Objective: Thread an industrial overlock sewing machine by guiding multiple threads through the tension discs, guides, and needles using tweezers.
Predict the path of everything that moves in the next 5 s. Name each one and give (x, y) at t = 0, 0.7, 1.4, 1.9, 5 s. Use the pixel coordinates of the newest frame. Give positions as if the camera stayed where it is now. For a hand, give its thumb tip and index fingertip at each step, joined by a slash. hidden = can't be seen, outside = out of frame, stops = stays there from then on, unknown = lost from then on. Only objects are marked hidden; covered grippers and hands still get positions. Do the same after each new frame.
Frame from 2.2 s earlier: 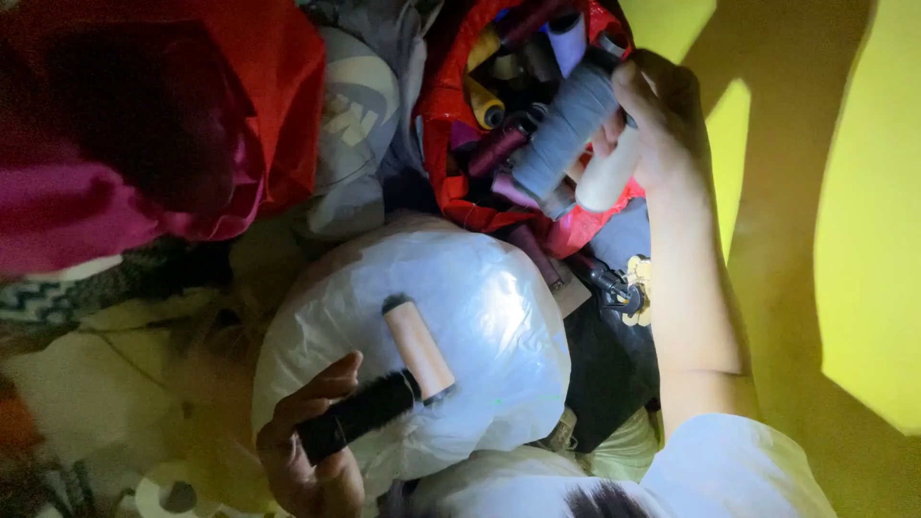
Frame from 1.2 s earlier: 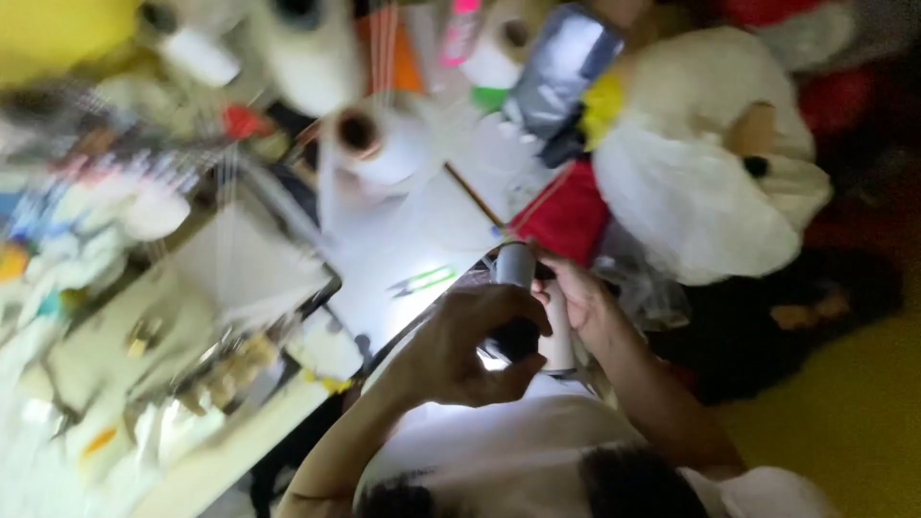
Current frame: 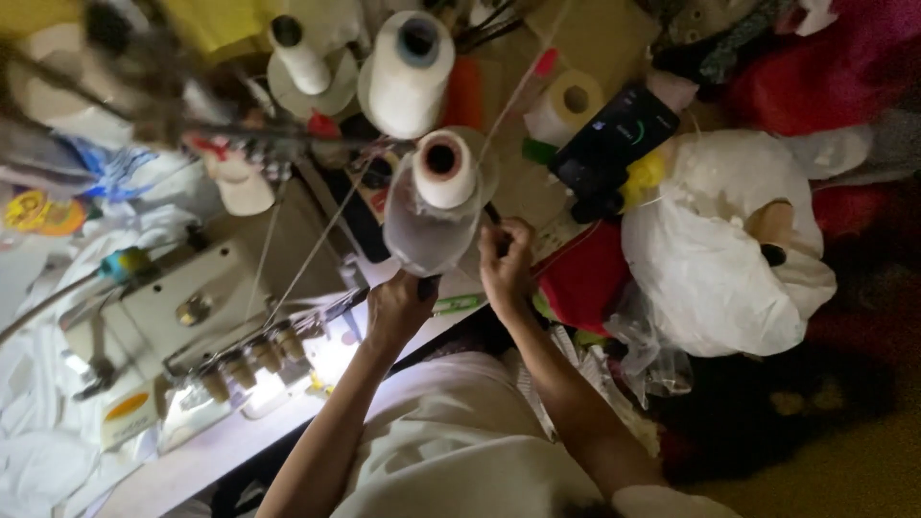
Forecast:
black flashlight: (427, 288) (457, 276) (451, 279) (404, 295) (405, 285)
beige thread spool: (497, 245) (484, 249) (488, 237) (498, 223) (498, 223)
left hand: (436, 286)/(422, 283) (460, 281)/(463, 252) (455, 287)/(455, 256) (419, 305)/(407, 287) (411, 292)/(398, 275)
right hand: (488, 227)/(506, 222) (477, 232)/(486, 226) (480, 223)/(493, 205) (527, 222)/(541, 202) (634, 214)/(652, 188)

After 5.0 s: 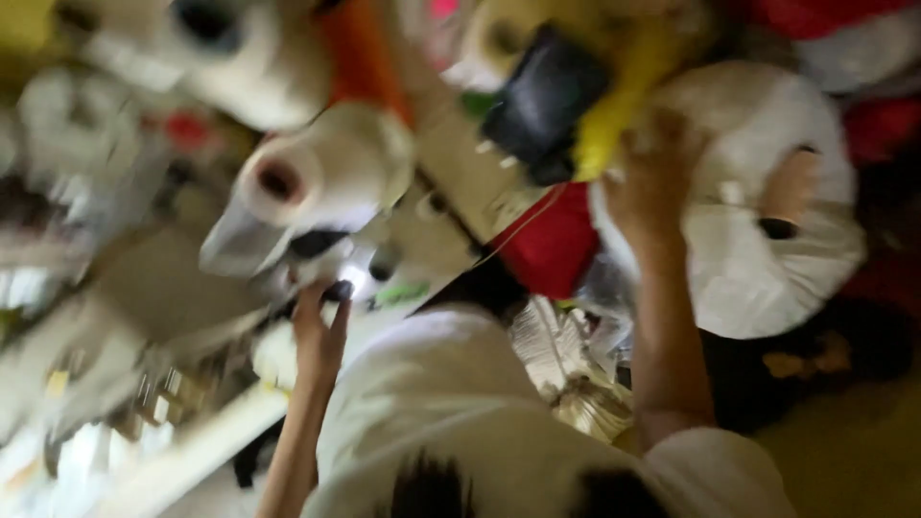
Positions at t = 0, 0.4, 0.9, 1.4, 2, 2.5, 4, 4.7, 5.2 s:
black flashlight: (337, 291) (331, 301) (336, 297) (342, 294) (309, 343) (321, 305) (299, 306) stops
green thread snips: (396, 294) (396, 294) hidden hidden hidden hidden (244, 370) (208, 234) (121, 157)
left hand: (347, 295)/(327, 280) (339, 324)/(296, 292) (276, 415)/(269, 402) (224, 461)/(223, 448) (250, 455)/(250, 441) (221, 467)/(222, 458) outside outside outside
right hand: (599, 177)/(620, 141) (447, 305)/(444, 273) (332, 316)/(351, 282) (327, 301)/(345, 285) (310, 357)/(312, 318) (318, 309)/(329, 297) (233, 406)/(268, 347) (208, 249)/(212, 195) (231, 131)/(243, 91)

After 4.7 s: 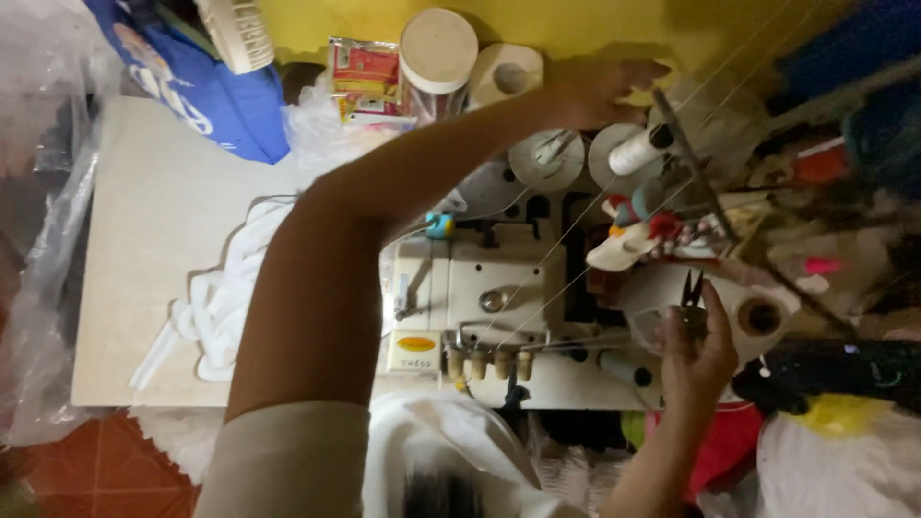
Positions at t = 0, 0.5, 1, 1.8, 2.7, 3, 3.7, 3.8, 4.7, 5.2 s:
green thread snips: (691, 305) (685, 234) (679, 162) (746, 94) (674, 100) (673, 79) (688, 72) (687, 69) (739, 39) (701, 62)
small white thread spool: (638, 150) (638, 150) (632, 160) (683, 110) (562, 149) stops
left hand: (643, 113)/(667, 74) (667, 109)/(677, 117) (656, 149)/(655, 149) (670, 63)/(669, 74) (639, 31)/(622, 51) (644, 43)/(631, 36) outside outside (627, 90)/(628, 93) (686, 40)/(699, 53)
right hand: (677, 311)/(708, 287) (644, 228)/(679, 218) (662, 159)/(676, 141) (695, 100)/(724, 83) (660, 73)/(623, 96) (672, 41)/(645, 70) (649, 77)/(642, 77) (651, 76)/(642, 77) (686, 49)/(662, 56) (654, 79)/(644, 91)

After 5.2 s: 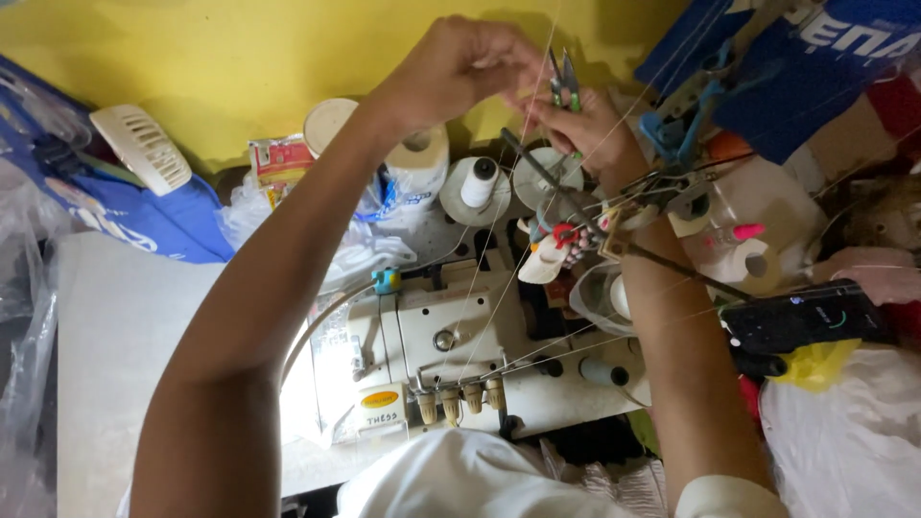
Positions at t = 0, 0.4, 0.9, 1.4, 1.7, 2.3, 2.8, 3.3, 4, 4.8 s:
green thread snips: (564, 86) (561, 55) (571, 26) (571, 46) (569, 39) hidden hidden (572, 62) (582, 62) (609, 65)
left hand: (524, 78)/(536, 85) (499, 57)/(522, 22) (511, 39)/(515, 39) (474, 20)/(463, 27) (513, 66)/(501, 26) (500, 39)/(478, 49) (500, 38)/(486, 46) (512, 40)/(505, 48) (517, 43)/(512, 55) (522, 40)/(535, 47)
right hand: (532, 108)/(527, 119) (524, 76)/(510, 81) (528, 38)/(532, 49) (531, 58)/(524, 61) (531, 62)/(530, 72) (569, 70)/(575, 98) (556, 66)/(576, 96) (540, 78)/(537, 89) (548, 75)/(532, 83) (557, 42)/(556, 44)

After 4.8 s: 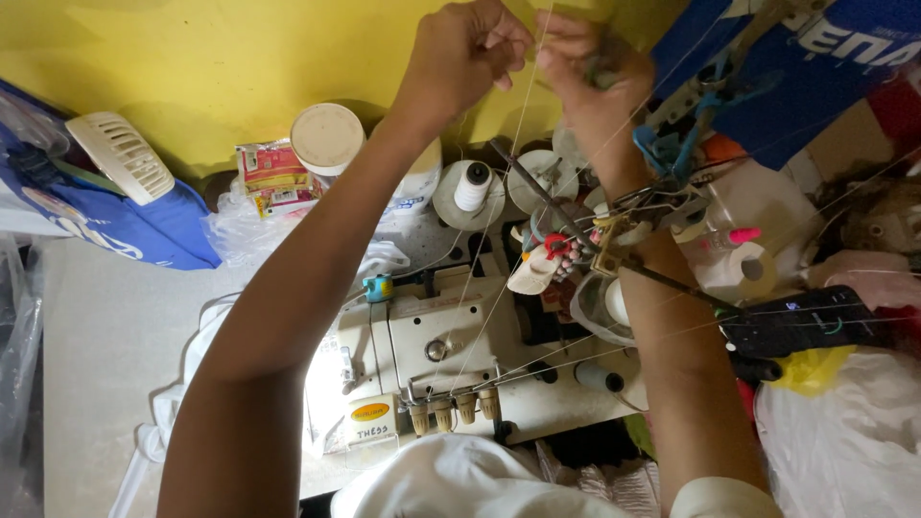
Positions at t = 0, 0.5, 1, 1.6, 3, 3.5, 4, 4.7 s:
green thread snips: (600, 72) (578, 79) (593, 60) (609, 60) (553, 112) (573, 75) (607, 245) (636, 390)
left hand: (512, 46)/(526, 53) (527, 38)/(527, 59) (524, 49)/(525, 57) (523, 47)/(521, 55) (529, 34)/(512, 58) (516, 50)/(502, 53) (470, 190)/(470, 169) (500, 218)/(489, 206)
right hand: (547, 48)/(546, 51) (537, 55)/(549, 66) (550, 47)/(554, 59) (560, 51)/(550, 68) (561, 88)/(532, 96) (577, 93)/(560, 106) (659, 321)/(632, 325) (632, 392)/(640, 370)

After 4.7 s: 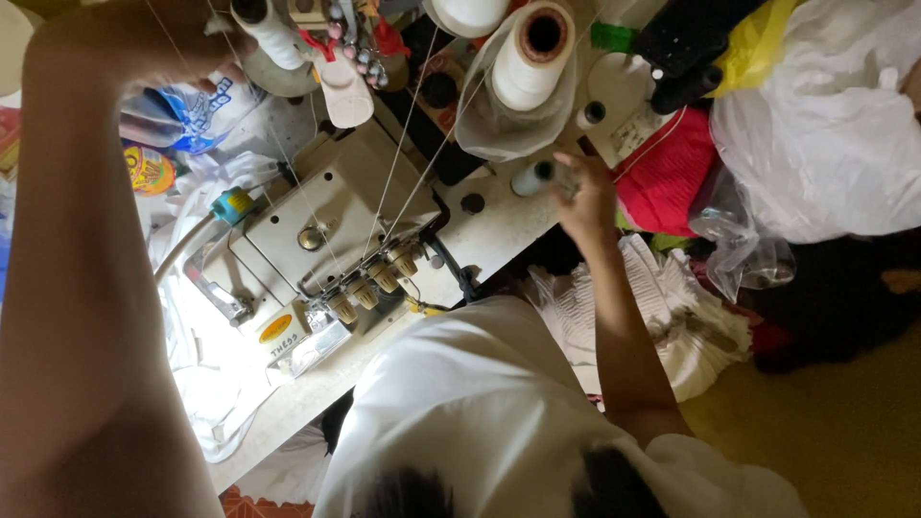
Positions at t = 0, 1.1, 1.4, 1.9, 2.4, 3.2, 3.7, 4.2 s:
beige thread spool: (583, 121) (538, 193) (474, 126) outside outside outside outside outside
green thread snips: (566, 180) (611, 206) (531, 166) outside outside outside hidden hidden
left hand: (256, 51)/(252, 44) (289, 75)/(297, 42) (306, 46)/(300, 42) outside outside outside outside outside
right hand: (564, 184)/(560, 157) (567, 198)/(593, 184) (494, 152)/(514, 126) outside outside outside outside outside

